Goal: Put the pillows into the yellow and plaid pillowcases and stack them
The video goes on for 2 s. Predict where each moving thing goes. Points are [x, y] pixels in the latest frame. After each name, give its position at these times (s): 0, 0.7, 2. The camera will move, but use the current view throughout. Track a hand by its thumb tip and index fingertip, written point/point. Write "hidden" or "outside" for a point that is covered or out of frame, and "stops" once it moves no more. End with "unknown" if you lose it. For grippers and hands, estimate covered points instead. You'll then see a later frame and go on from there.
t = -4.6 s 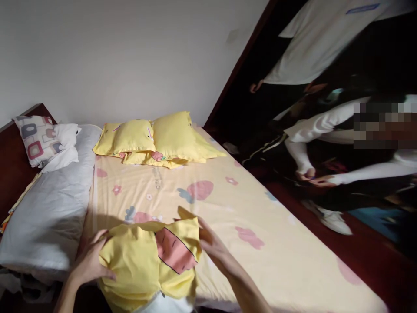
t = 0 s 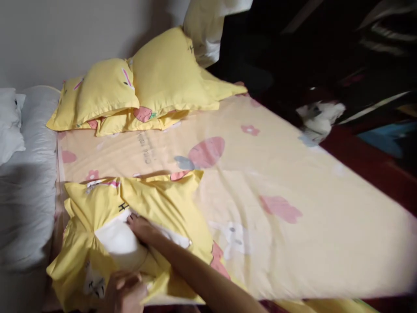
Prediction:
yellow rabbit-print pillowcase: [134, 235] [135, 242] [142, 262]
white pillow insert: [125, 239] [135, 233] [148, 267]
left hand: [144, 288]/[144, 300] [130, 274]/[134, 282] [99, 273]/[101, 258]
right hand: [130, 229]/[127, 228] [153, 251]/[144, 234] [202, 267]/[191, 251]

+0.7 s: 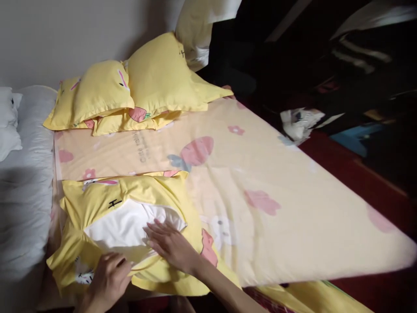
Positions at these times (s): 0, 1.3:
yellow rabbit-print pillowcase: [130, 235] [137, 253]
white pillow insert: [130, 226] [142, 258]
left hand: [125, 263]/[129, 271] [96, 265]/[97, 251]
right hand: [147, 242]/[139, 228] [191, 255]/[182, 242]

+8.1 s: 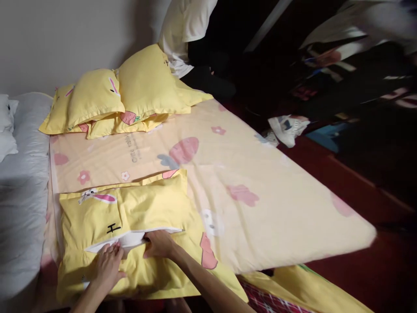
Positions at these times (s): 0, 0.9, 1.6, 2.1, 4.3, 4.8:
yellow rabbit-print pillowcase: [130, 239] [131, 238] [138, 240] [133, 235] [139, 238] [139, 239]
white pillow insert: [130, 239] [127, 242] [138, 237] [136, 230] [142, 268] [147, 279]
left hand: [126, 277]/[125, 250] [124, 264]/[117, 273] [115, 259]/[119, 257] [118, 230]/[120, 231] [74, 207]/[73, 210] [65, 214]/[61, 214]
right hand: [145, 258]/[147, 244] [149, 233]/[146, 233] [170, 243]/[160, 227] [151, 229]/[151, 224] [171, 190]/[172, 194] [187, 184]/[195, 187]

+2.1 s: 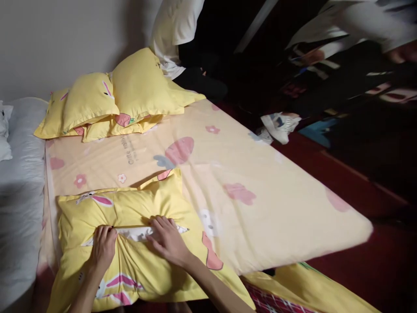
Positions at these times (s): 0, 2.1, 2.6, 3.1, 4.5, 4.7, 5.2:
white pillow insert: [134, 234] [140, 273] [145, 285] [148, 260] [137, 244] [138, 249] [135, 234]
left hand: [115, 234]/[117, 235] [70, 211]/[70, 215] [61, 219]/[57, 220] [155, 228]/[150, 206] [118, 208]/[118, 198] [114, 233]/[114, 214] [96, 236]/[105, 218]
right hand: [148, 232]/[147, 226] [167, 192]/[168, 195] [183, 184]/[191, 187] [180, 185]/[185, 189] [147, 212]/[145, 200] [161, 222]/[156, 204] [167, 219]/[162, 203]

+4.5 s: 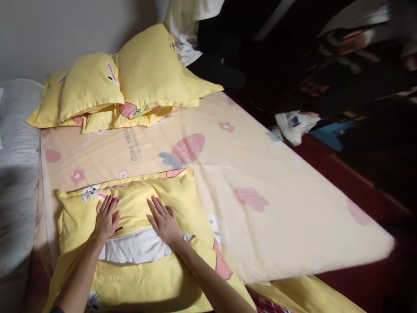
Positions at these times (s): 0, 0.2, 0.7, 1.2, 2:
yellow rabbit-print pillowcase: [136, 239] [136, 241] [137, 242] [138, 243] [135, 249]
white pillow insert: [137, 247] [139, 255] [136, 237] [136, 241] [140, 253]
left hand: [118, 207]/[118, 195] [112, 236]/[113, 215] [93, 236]/[104, 217] [97, 273]/[104, 254] [109, 289]/[113, 289]
right hand: [150, 213]/[147, 199] [165, 226]/[161, 207] [171, 222]/[168, 205] [124, 275]/[122, 243] [158, 271]/[149, 265]

